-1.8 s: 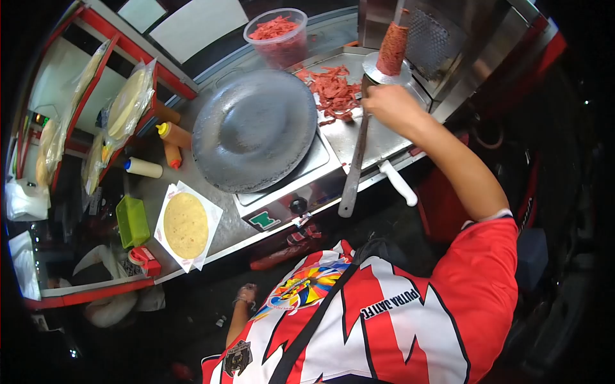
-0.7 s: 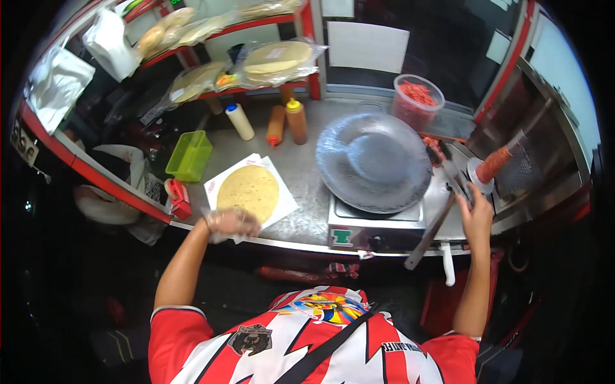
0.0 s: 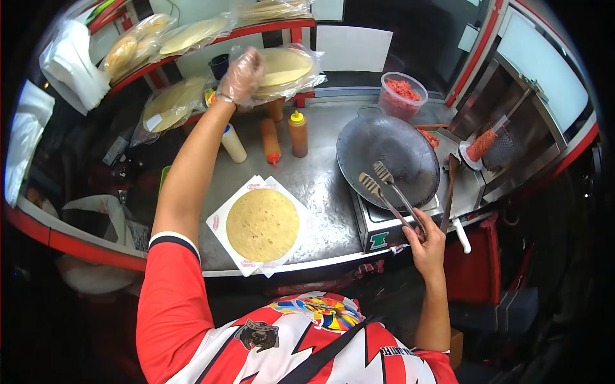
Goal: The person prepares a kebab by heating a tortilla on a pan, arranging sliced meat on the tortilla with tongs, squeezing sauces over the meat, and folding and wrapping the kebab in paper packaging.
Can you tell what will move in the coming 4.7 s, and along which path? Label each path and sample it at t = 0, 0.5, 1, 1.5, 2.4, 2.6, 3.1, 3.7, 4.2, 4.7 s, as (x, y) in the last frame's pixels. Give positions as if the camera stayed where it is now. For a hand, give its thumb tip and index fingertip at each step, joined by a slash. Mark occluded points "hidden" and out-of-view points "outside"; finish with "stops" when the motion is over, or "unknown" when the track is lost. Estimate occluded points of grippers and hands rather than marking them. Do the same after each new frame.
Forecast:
metal tongs: (392, 200) (378, 196) (372, 178) (294, 72) (476, 180) (477, 185) (443, 157) (459, 137) (466, 122) (276, 225)
pale plain tortilla: (281, 66) (281, 66) (287, 62) (287, 56) (389, 149) (392, 161) stops
portion of red sliced meat: (429, 138) (429, 138) (429, 138) (429, 138) (429, 138) (429, 138) (429, 138) (442, 133) (440, 108) (262, 224)
left hand: (266, 64)/(263, 60) (276, 82)/(270, 81) (265, 61)/(263, 63) (258, 45)/(258, 47) (402, 123)/(392, 114) (359, 140)/(354, 126) (415, 150)/(410, 133) (279, 233)/(276, 222) (226, 236)/(226, 226) (235, 228)/(235, 221)
right hand: (406, 229)/(415, 212) (392, 227)/(401, 208) (387, 205)/(395, 182) (302, 87)/(301, 78) (481, 208)/(486, 199) (484, 205)/(486, 199) (450, 160)/(451, 168) (465, 149)/(467, 145) (477, 140)/(482, 129) (291, 234)/(287, 222)

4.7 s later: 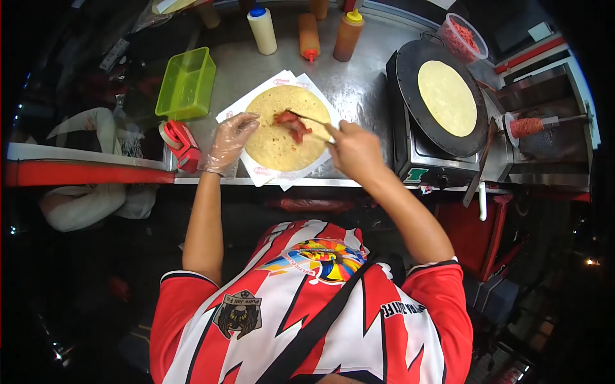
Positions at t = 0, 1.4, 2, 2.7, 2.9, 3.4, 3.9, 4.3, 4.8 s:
metal tongs: (314, 129) (355, 136) (341, 144) (326, 128) (334, 128) (320, 119) (331, 151) (338, 130) (352, 134)
portion of red sliced meat: (292, 126) (297, 122) (277, 121) (285, 121) (289, 123) (281, 132) (284, 131) (289, 122) (284, 121)
left hand: (256, 126)/(257, 119) (277, 124)/(275, 115) (226, 108)/(226, 99) (259, 114)/(268, 104) (261, 130)/(265, 126) (259, 122)/(265, 109) (266, 122)/(272, 109) (264, 122)/(272, 116) (247, 120)/(247, 105)
right hand: (331, 144)/(329, 128) (370, 156)/(373, 142) (360, 164)/(362, 148) (340, 145)/(342, 130) (348, 145)/(349, 132) (336, 133)/(334, 122) (353, 167)/(350, 152) (354, 148)/(355, 133) (366, 154)/(368, 136)

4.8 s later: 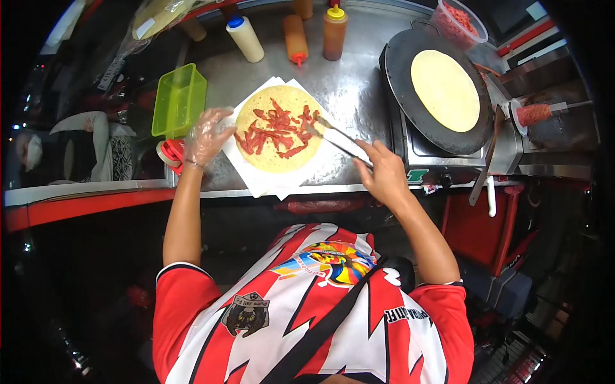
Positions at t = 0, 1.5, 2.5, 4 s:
metal tongs: (341, 141) (508, 121) (524, 118) (490, 158)
left hand: (236, 135)/(235, 119) (225, 165)/(219, 153) (227, 155)/(222, 144) (233, 166)/(233, 153)
right hand: (357, 161)/(358, 141) (515, 137)/(516, 132) (530, 137)/(533, 129) (511, 187)/(513, 167)

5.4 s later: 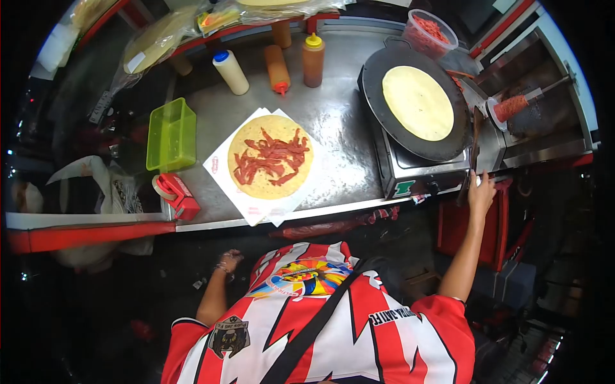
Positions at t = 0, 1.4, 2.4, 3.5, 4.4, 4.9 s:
red sauce bottle with yellow cap: (312, 60) (276, 117) (331, 68) (313, 63) stops
orange sauce bottle with red cap: (277, 69) (277, 69) (277, 69) (316, 111) (310, 116) (297, 105)
left hand: (243, 258)/(239, 255) (228, 254)/(227, 251) (225, 258)/(223, 254) (225, 267)/(224, 262) (224, 258)/(224, 256) (226, 260)/(225, 258)
right hand: (476, 173)/(485, 170) (252, 127)/(263, 106) (336, 64)/(322, 67) (299, 122)/(309, 103) (309, 115)/(322, 92) (286, 112)/(310, 80)

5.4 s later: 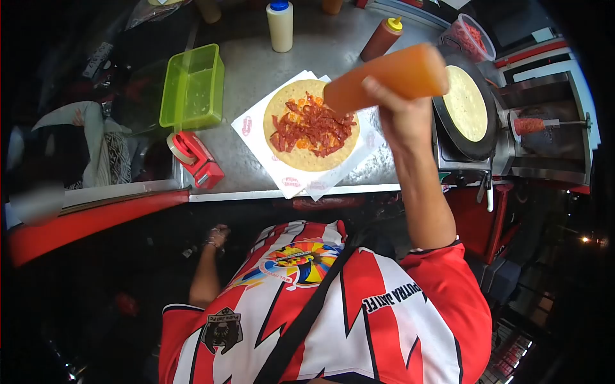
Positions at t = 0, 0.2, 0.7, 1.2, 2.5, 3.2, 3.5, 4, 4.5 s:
orange sauce bottle with red cap: (384, 80) (388, 83) (429, 107) (415, 115) (319, 35) stops
white mayonnaise bottle with blue cap: (281, 26) (281, 26) (281, 26) (281, 26) (282, 47) (471, 101) (405, 112) (444, 104) (391, 118)
right hand: (362, 85)/(388, 54) (367, 85)/(391, 61) (409, 111)/(428, 87) (395, 119)/(410, 102) (279, 72)/(289, 54) (445, 102)/(458, 78) (400, 118)/(413, 96) (451, 100)/(461, 78) (391, 118)/(405, 98)

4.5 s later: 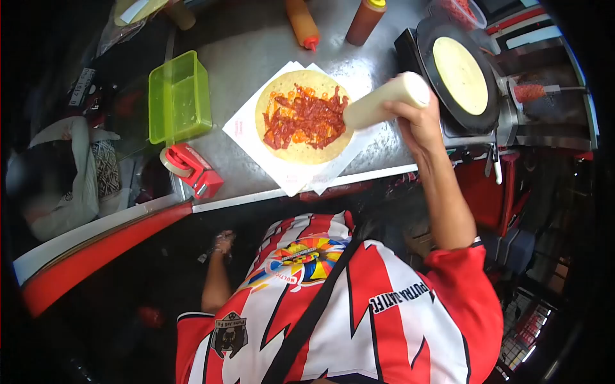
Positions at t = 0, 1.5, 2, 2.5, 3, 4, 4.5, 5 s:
white mayonnaise bottle with blue cap: (386, 102) (371, 71) (342, 75) (321, 89) (409, 93) (239, 28) (256, 23) (292, 20)
left hand: (235, 232)/(232, 229) (237, 233)/(235, 231) (237, 236)/(235, 234) (236, 242)/(235, 238) (236, 230)/(233, 227) (235, 251)/(232, 244) (245, 226)/(243, 221) (267, 212)/(263, 207)
right hand: (387, 102)/(399, 78) (368, 73)/(380, 49) (333, 78)/(347, 52) (313, 93)/(322, 65) (400, 101)/(417, 80) (256, 13)/(243, 17) (261, 34)/(256, 43) (492, 156)/(505, 147)

